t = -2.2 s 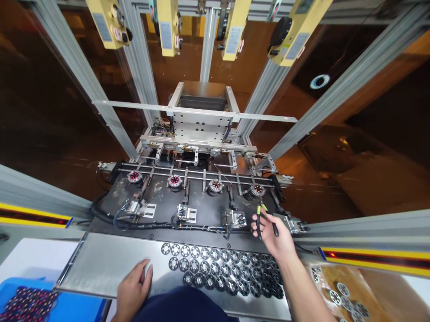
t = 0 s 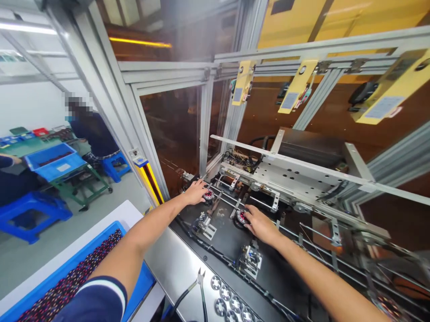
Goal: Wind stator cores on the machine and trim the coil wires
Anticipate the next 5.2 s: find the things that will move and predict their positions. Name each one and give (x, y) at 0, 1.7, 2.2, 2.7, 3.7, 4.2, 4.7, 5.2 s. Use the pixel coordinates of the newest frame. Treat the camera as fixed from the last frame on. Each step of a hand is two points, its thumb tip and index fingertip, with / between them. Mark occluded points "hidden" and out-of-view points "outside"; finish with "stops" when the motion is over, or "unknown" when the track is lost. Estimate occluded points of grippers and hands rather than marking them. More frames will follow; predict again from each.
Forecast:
copper-wound stator: (208, 194) hidden (169, 249) stops
copper-wound stator: (243, 216) hidden (178, 259) stops
copper-wound stator: (297, 250) (297, 250) (297, 250) (299, 250) (354, 293) (350, 320) (325, 313) (296, 305)
right hand: (241, 219)/(240, 214) outside outside (385, 305)/(384, 296) (378, 306)/(374, 298) (385, 311)/(376, 302) (399, 319)/(383, 312) unknown

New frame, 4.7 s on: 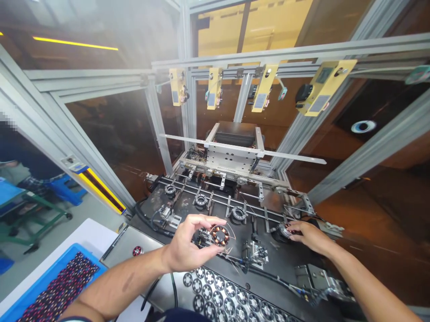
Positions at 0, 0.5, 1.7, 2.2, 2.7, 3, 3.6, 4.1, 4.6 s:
copper-wound stator: (219, 235) (202, 237) hidden (131, 261) stops
copper-wound stator: (288, 231) hidden hidden (136, 268) stops
bare stator core: hidden hidden (185, 285) (176, 292) (143, 289) (142, 287) (141, 278) (168, 187) (170, 188)
left hand: (222, 247)/(209, 227) (204, 245)/(195, 232) (149, 265)/(153, 254) (142, 286)/(144, 274) (137, 278)/(153, 270) (137, 294)/(151, 273) (142, 285)/(156, 263) (176, 272)/(180, 258) (179, 265)/(182, 258)

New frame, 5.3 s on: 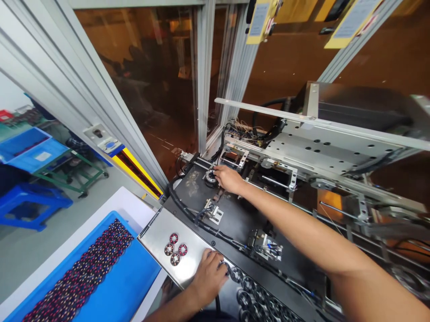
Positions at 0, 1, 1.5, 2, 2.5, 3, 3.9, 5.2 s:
bare stator core: (223, 266) outside outside (263, 290) (254, 198) (250, 197) (254, 198) (254, 198)
left hand: (230, 274)/(227, 271) outside outside outside/(235, 293) (227, 293)/(229, 288) (226, 296)/(229, 290) outside outside
right hand: (211, 180)/(210, 174) outside outside (277, 300)/(271, 306) (251, 200)/(249, 195) (247, 198)/(246, 194) (257, 214)/(251, 203) outside

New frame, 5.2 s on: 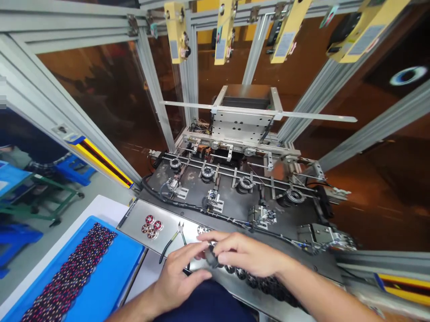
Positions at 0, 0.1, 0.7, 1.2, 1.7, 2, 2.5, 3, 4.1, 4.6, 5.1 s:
bare stator core: (211, 258) (229, 211) (245, 183) stops
bare stator core: hidden hidden (215, 263) (210, 266) (196, 250) (203, 247) (206, 253) (239, 262) (294, 195) stops
left hand: (206, 268)/(209, 246) (207, 266)/(212, 253) (205, 274)/(212, 265) (210, 272)/(208, 268) (196, 254)/(200, 243) (202, 258)/(199, 238) (209, 263)/(209, 242) (213, 266)/(214, 236) (190, 235)/(186, 225) (189, 236)/(184, 224) (179, 240)/(177, 231)
right hand: (220, 250)/(216, 264) (233, 210)/(229, 218) (244, 183)/(242, 180) (242, 185)/(240, 182) (265, 190)/(246, 185) (230, 208)/(223, 189) (215, 262)/(204, 252) (257, 271)/(240, 274) (291, 191)/(290, 186) (296, 209)/(292, 197) (272, 193)/(246, 183)

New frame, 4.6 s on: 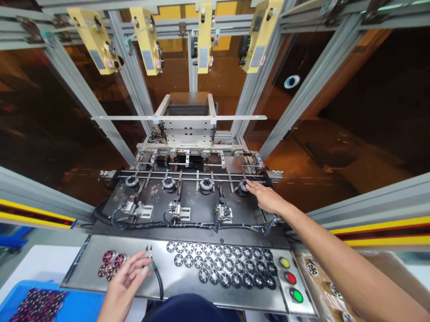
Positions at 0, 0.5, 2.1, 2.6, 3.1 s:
left hand: (147, 266)/(145, 251) (137, 276)/(138, 263) (134, 194)/(135, 185) (119, 195)/(108, 177) (106, 260)/(92, 251)
right hand: (248, 199)/(244, 189) (227, 190)/(204, 187) unknown

